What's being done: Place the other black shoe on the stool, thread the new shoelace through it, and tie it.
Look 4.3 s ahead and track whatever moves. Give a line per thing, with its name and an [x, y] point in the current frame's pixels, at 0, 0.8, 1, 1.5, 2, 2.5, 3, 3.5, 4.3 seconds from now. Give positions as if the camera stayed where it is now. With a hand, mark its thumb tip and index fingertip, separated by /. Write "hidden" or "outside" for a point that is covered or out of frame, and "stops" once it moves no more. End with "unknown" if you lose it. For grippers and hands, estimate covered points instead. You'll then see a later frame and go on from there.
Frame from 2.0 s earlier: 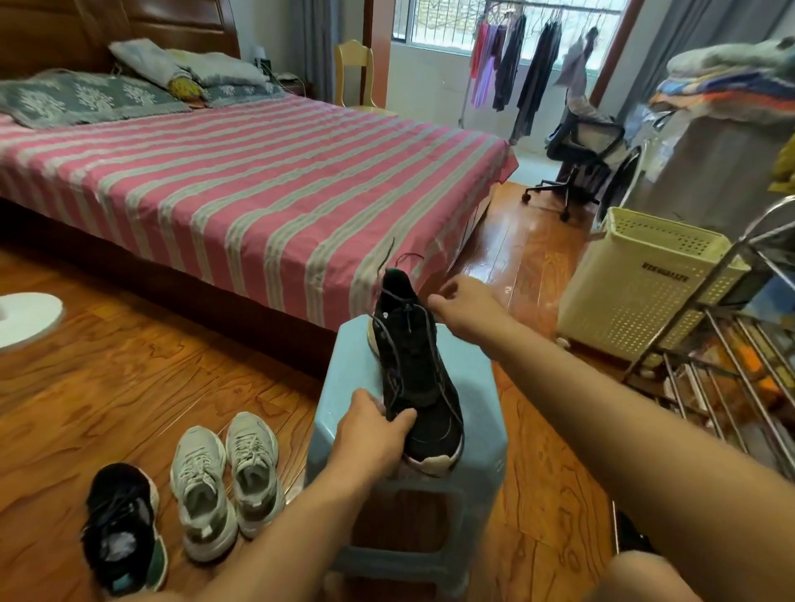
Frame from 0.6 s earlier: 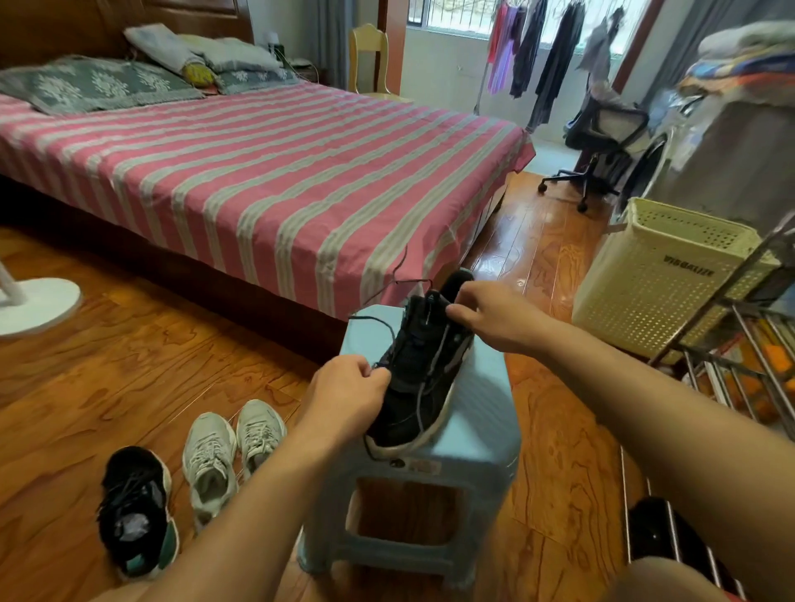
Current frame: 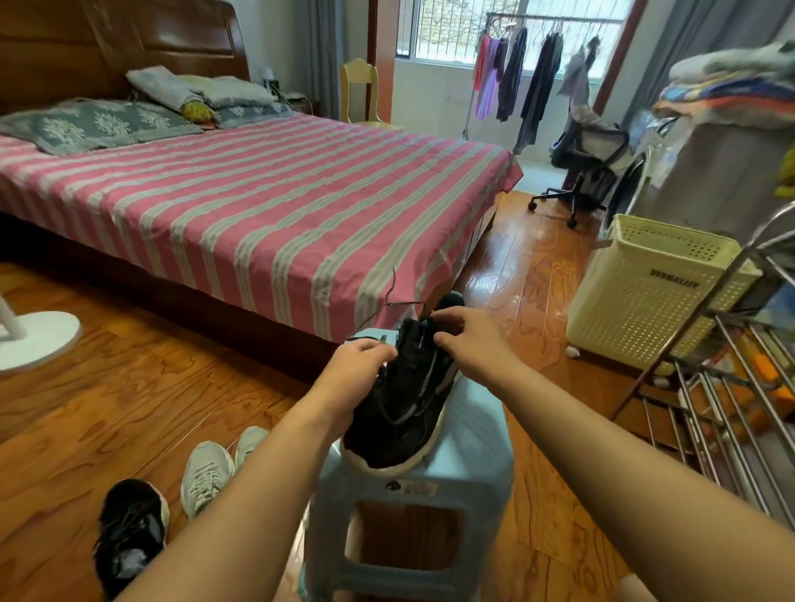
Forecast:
black sneaker: [405, 391] [420, 388] [426, 378] [453, 407] stops
dark gray shoelace: [416, 379] [426, 343] [450, 304] [456, 264] [516, 447] [511, 502] [507, 489] [451, 489] outside
left hand: [398, 352]/[403, 358] [438, 404]/[408, 343] [431, 433]/[399, 345] [472, 302]/[475, 301] [471, 577]/[462, 561] outside [492, 572]/[508, 581] [443, 417]/[467, 435] unknown
right hand: [436, 335]/[430, 313] [433, 305]/[433, 295] [468, 239]/[470, 228] [455, 207]/[445, 198] [512, 258]/[496, 266] [531, 333]/[521, 327] [529, 343]/[516, 338] [524, 359]/[515, 364] outside

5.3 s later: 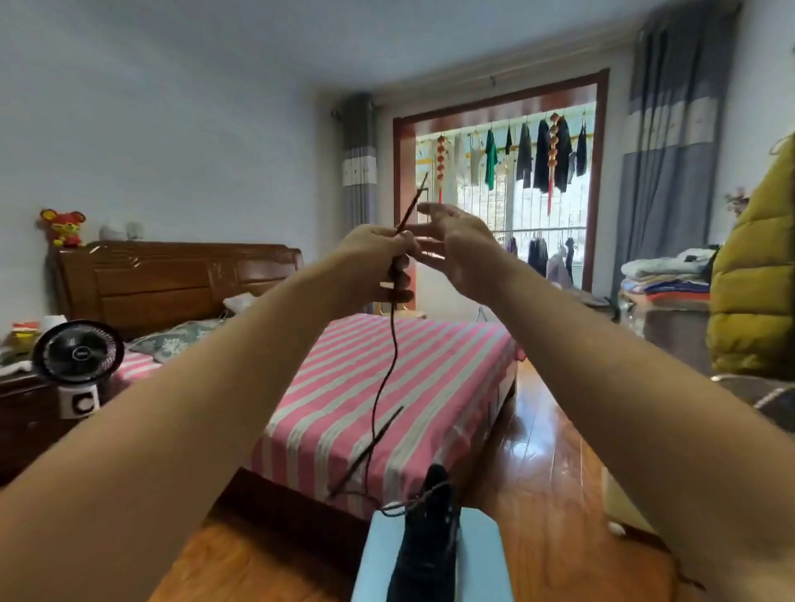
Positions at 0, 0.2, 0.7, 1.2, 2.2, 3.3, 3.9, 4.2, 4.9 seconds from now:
black sneaker: [429, 546] [429, 546] [420, 552] [420, 560] [431, 551] [429, 543] [429, 543] [426, 548] [427, 557]
dark gray shoelace: [376, 416] outside outside outside [460, 581] [457, 564] [423, 548] outside outside
left hand: [409, 240]/[420, 257] [336, 514]/[338, 522] [383, 562]/[398, 545] [392, 570]/[406, 551] [406, 571]/[407, 535] [427, 559]/[429, 557] [404, 534]/[406, 537] [395, 537]/[400, 545] [409, 535]/[412, 538]
right hand: [435, 213]/[415, 218] [451, 479]/[451, 486] [423, 582]/[422, 564] [430, 571]/[428, 574] [483, 489]/[484, 484] [480, 558]/[483, 579] [428, 551]/[425, 571] [433, 532]/[429, 532] [425, 544]/[422, 532]

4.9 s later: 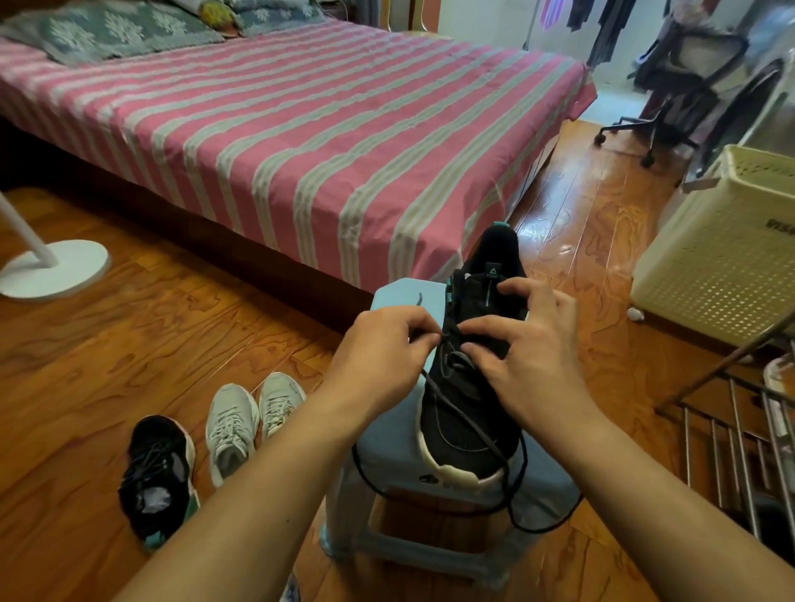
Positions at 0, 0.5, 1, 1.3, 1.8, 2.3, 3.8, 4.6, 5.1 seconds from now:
black sneaker: [470, 366] [468, 365] [468, 363] [469, 362] [470, 361] [471, 358] [487, 359] [489, 362] [497, 362]
dark gray shoelace: [478, 432] [478, 439] [477, 437] [479, 436] [480, 431] [478, 429] [510, 362] [503, 384] [508, 357]
left hand: [440, 330]/[445, 335] [439, 345]/[445, 352] [440, 326]/[446, 332] [440, 327]/[443, 334] [443, 328]/[445, 330] [446, 325]/[446, 328] [462, 337]/[468, 322] [440, 297]/[466, 326] [442, 282]/[471, 328]
right hand: [465, 344]/[462, 328] [470, 347]/[465, 329] [466, 351]/[461, 328] [473, 336]/[462, 327] [462, 336]/[462, 323] [458, 334]/[458, 318] [656, 317]/[625, 312] [506, 328]/[519, 330] [639, 292]/[644, 302]

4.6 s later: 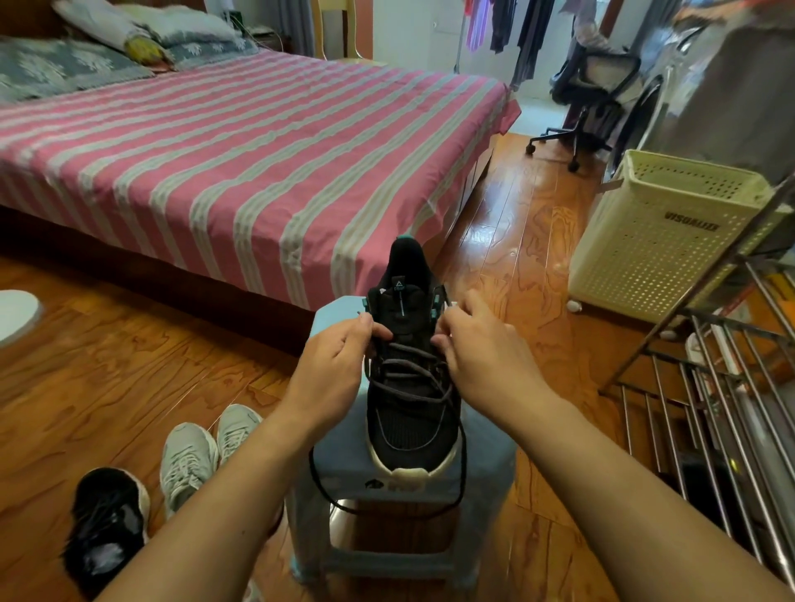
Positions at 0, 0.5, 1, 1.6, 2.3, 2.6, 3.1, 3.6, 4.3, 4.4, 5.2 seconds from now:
black sneaker: [410, 366] [413, 366] [387, 362] [376, 356] [376, 356] [380, 374] [377, 385] [379, 379] [387, 378] stops
dark gray shoelace: [429, 385] [434, 360] [437, 378] [403, 418] [406, 414] [426, 412] [396, 384] [392, 381] [397, 391] [397, 391] [401, 401]
left hand: [362, 312]/[391, 336] [356, 299]/[394, 337] [353, 327]/[369, 316] [374, 385]/[381, 415] [298, 346]/[324, 330] [365, 379]/[361, 352] [357, 362]/[371, 357] [385, 355]/[398, 354] [374, 344]/[383, 338] [370, 344]/[374, 337] [386, 353]/[383, 352]
right hand: [427, 333]/[439, 334] [534, 289]/[539, 297] [526, 313]/[514, 327] [411, 399]/[415, 402] [435, 346]/[427, 372] [431, 331]/[424, 353] [414, 351]/[405, 351] [393, 364]/[381, 366] [400, 353]/[403, 340] [399, 354]/[401, 341] [408, 353]/[400, 350]

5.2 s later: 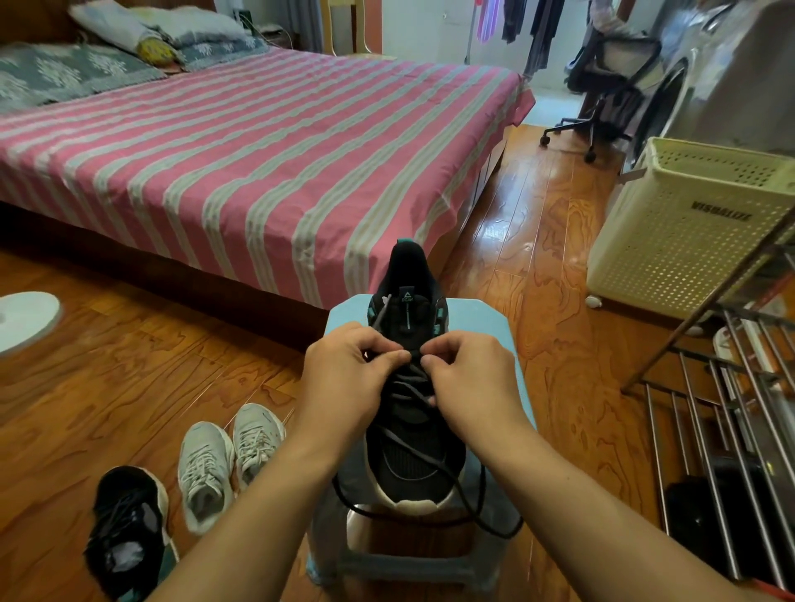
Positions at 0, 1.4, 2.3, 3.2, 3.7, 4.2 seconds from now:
black sneaker: [411, 379] [415, 385] [418, 387] [427, 383] [420, 381] [412, 385]
dark gray shoelace: [420, 403] [434, 392] [438, 397] [474, 412] [434, 392] [421, 389]
left hand: [403, 353]/[401, 352] [380, 336]/[398, 353] [374, 363]/[406, 357] [410, 359]/[430, 354] [407, 359]/[400, 335] [406, 361]/[391, 337]
right hand: [426, 353]/[418, 350] [469, 330]/[471, 308] [482, 347]/[459, 342] [492, 332]/[482, 347] [445, 354]/[446, 366] [438, 371]/[456, 379]

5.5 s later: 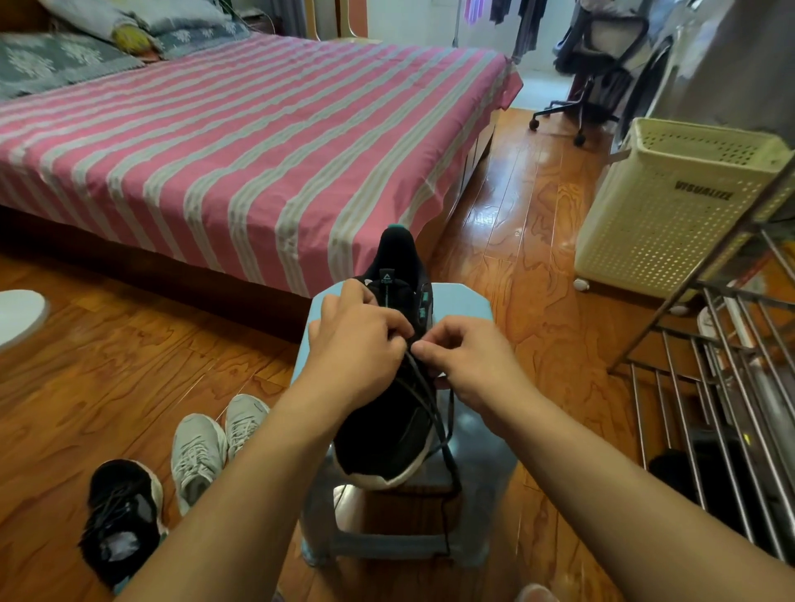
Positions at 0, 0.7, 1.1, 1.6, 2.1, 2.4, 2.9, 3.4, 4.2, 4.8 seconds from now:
black sneaker: [395, 379] [397, 371] [396, 371] [398, 371] [384, 368] [380, 362] [378, 361] [386, 358] stops
dark gray shoelace: [429, 397] [461, 355] [426, 390] [418, 395] [410, 392] [394, 374] [382, 371] [389, 361] stops
left hand: [400, 323]/[417, 325] [394, 330]/[407, 328] [404, 338]/[408, 318] [409, 337]/[413, 329] [376, 327]/[385, 319] [365, 335]/[367, 330] [366, 337]/[366, 321] [371, 335]/[372, 315] [368, 320]/[369, 324] [368, 325]/[364, 329]
right hand: [410, 346]/[414, 351] [584, 201]/[567, 196] [426, 323]/[431, 317] [415, 324]/[421, 324] [389, 330]/[384, 320] [398, 335]/[404, 338] [402, 343]/[406, 347] [401, 329]/[400, 333] [403, 318]/[400, 318] [414, 334]/[394, 317]

